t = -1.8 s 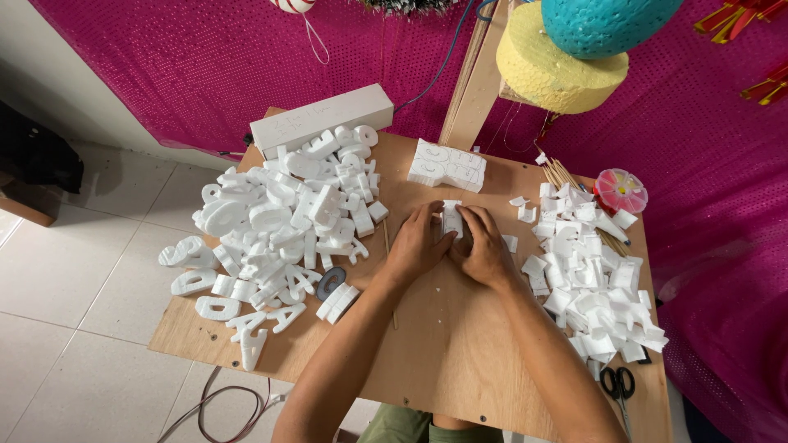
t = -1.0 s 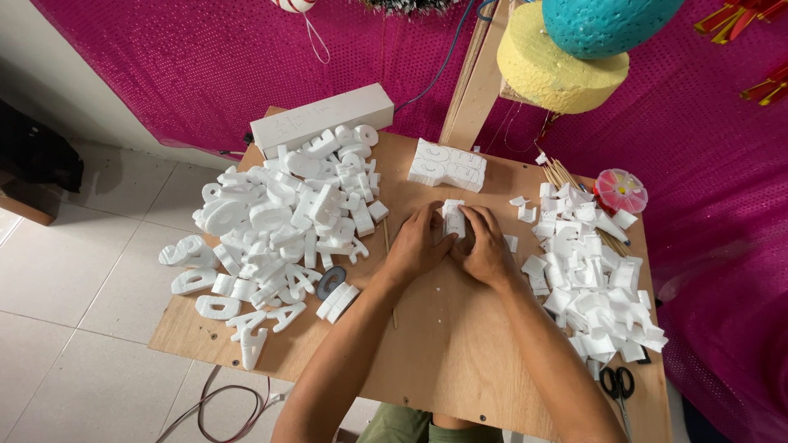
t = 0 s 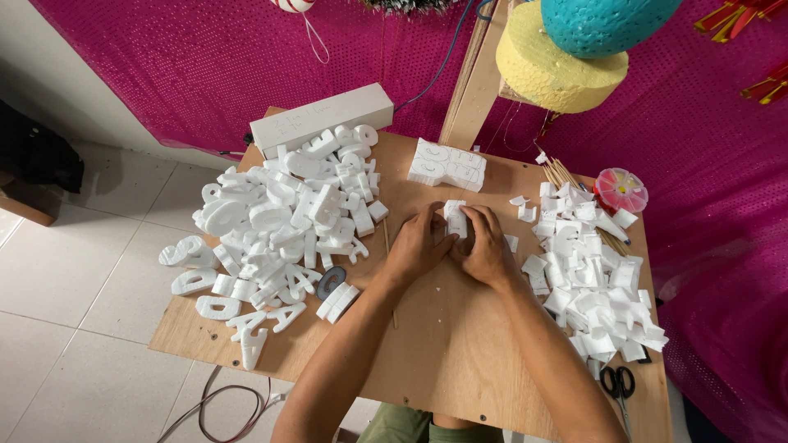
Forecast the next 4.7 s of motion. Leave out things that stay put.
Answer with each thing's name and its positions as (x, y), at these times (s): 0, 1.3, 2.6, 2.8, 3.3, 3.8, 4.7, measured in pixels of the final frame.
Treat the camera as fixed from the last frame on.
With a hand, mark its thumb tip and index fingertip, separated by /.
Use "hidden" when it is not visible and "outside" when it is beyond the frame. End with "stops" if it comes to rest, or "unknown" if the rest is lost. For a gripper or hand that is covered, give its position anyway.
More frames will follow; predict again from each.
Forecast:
left hand: (452, 238)/(441, 204) (453, 244)/(441, 218) (452, 246)/(441, 217) (451, 248)/(441, 217) (451, 248)/(441, 215) (451, 248)/(441, 216) (459, 255)/(435, 191)
right hand: (460, 245)/(461, 208) (460, 250)/(462, 211) (460, 253)/(463, 213) (458, 253)/(464, 211) (456, 253)/(469, 223) stops

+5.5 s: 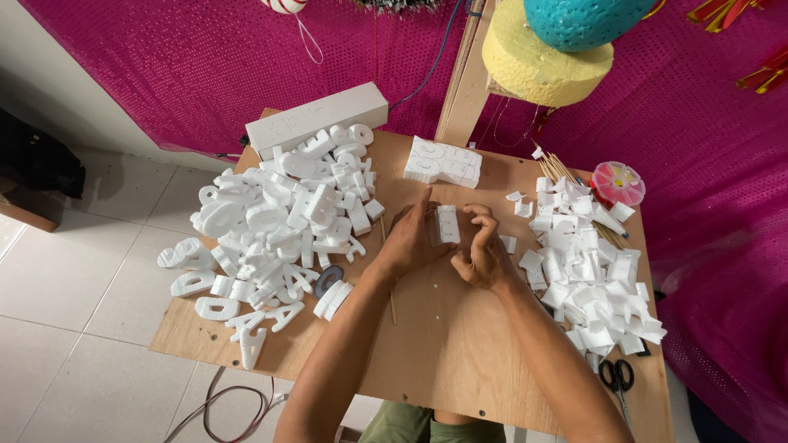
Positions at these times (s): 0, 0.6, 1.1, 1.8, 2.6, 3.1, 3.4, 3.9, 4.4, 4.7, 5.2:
small white foam block with a drawn letter: (448, 224) (446, 224) (445, 224) (443, 224) (441, 224) (440, 223) (438, 223) (437, 222) (437, 221) (437, 220) (407, 188)
left hand: (452, 251)/(428, 190) (449, 248)/(429, 191) (449, 249)/(427, 190) (446, 248)/(424, 190) (444, 248)/(421, 189) (443, 248)/(422, 189) (443, 247)/(420, 189) (443, 246)/(420, 188) (443, 243)/(418, 187) (442, 243)/(418, 185) (419, 211)/(381, 163)
right hand: (462, 252)/(471, 225) (471, 238)/(479, 214) (470, 238)/(475, 214) (474, 236)/(478, 213) (474, 236)/(476, 213) (474, 236)/(476, 213) (474, 236)/(476, 212) (473, 235)/(475, 211) (473, 235)/(474, 212) (473, 235)/(475, 212) (481, 231)/(484, 210)

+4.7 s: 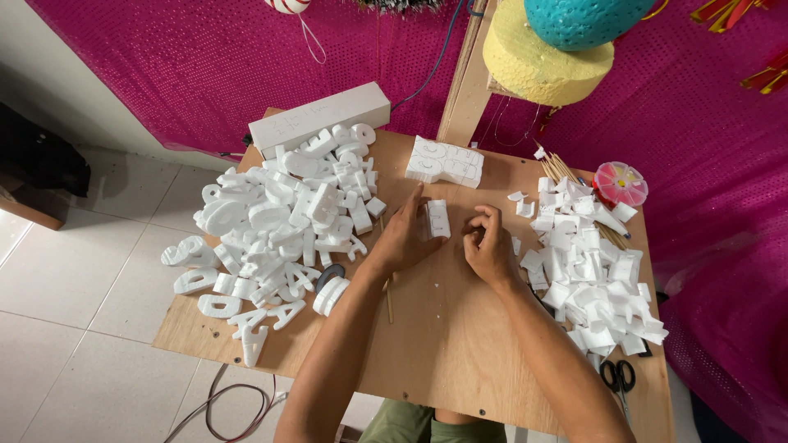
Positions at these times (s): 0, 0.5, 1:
small white foam block with a drawn letter: (438, 219) (409, 187) (496, 273)
left hand: (444, 242)/(420, 185) (420, 210)/(383, 162) (487, 306)/(508, 245)
right hand: (475, 235)/(476, 211) (483, 230)/(485, 209) (532, 259)/(514, 243)

